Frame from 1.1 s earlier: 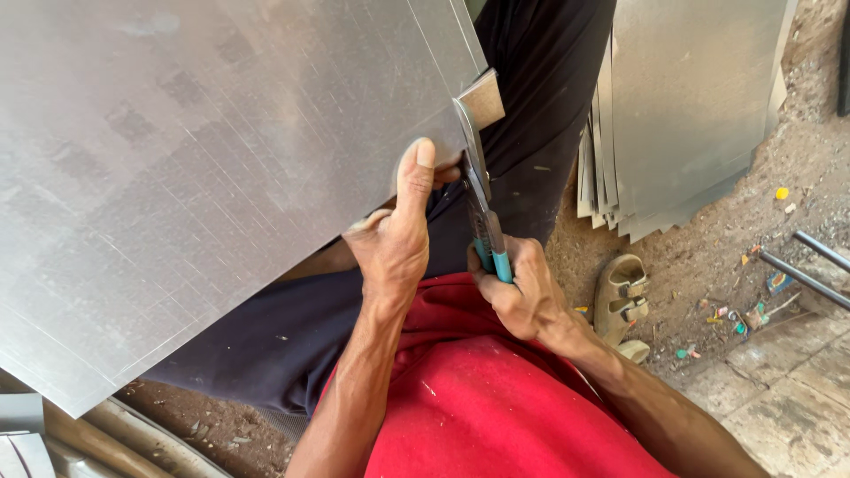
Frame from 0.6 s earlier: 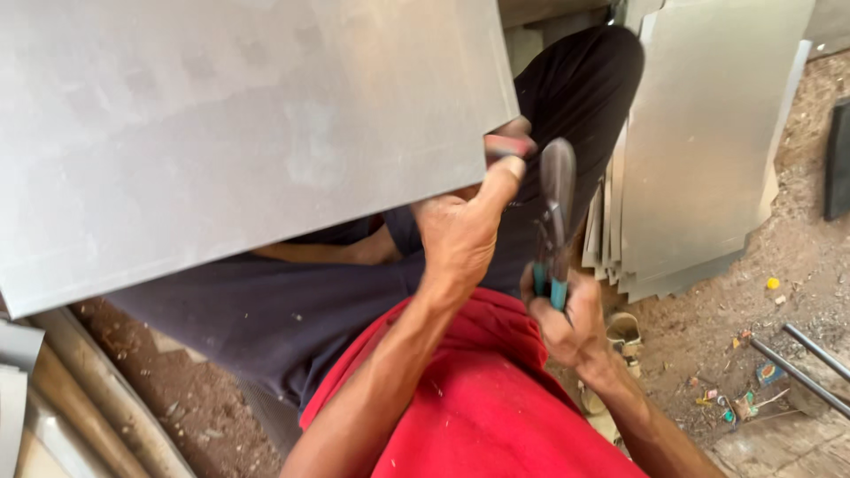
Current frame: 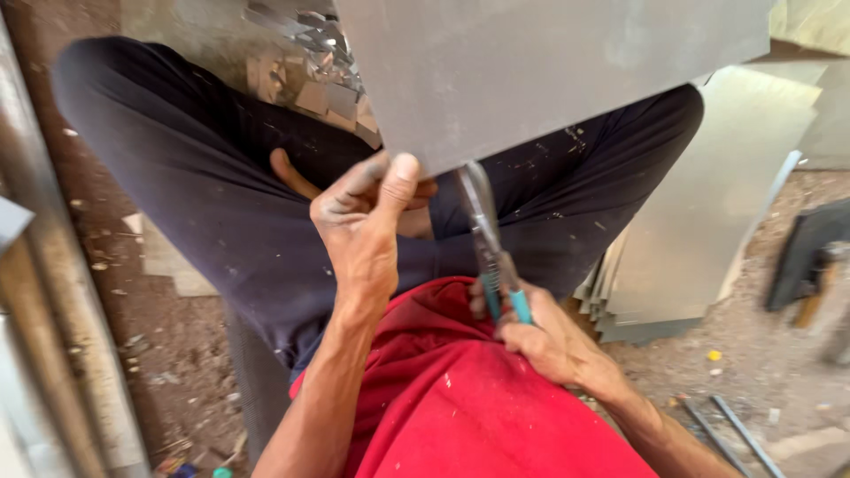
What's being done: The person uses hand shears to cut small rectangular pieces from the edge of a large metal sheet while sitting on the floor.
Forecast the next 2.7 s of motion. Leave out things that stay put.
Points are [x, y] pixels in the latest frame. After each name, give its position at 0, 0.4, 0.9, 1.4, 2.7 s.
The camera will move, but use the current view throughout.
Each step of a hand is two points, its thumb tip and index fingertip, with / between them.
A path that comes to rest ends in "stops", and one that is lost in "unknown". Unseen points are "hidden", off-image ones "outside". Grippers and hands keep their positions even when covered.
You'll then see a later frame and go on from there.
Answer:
large metal sheet: [545, 64] [546, 63] [545, 83] [403, 60] [359, 11]
hand shears with teal handles: [490, 246] [485, 224] [493, 233] [586, 237] [570, 234]
left hand: [394, 160]/[396, 148] [422, 160]/[426, 161] [407, 89]/[388, 147] [552, 133]/[552, 134] [594, 146]/[563, 111]
right hand: [512, 327]/[486, 298] [502, 313]/[473, 272] [513, 299]/[507, 296] [561, 310]/[542, 265] [566, 289]/[558, 282]

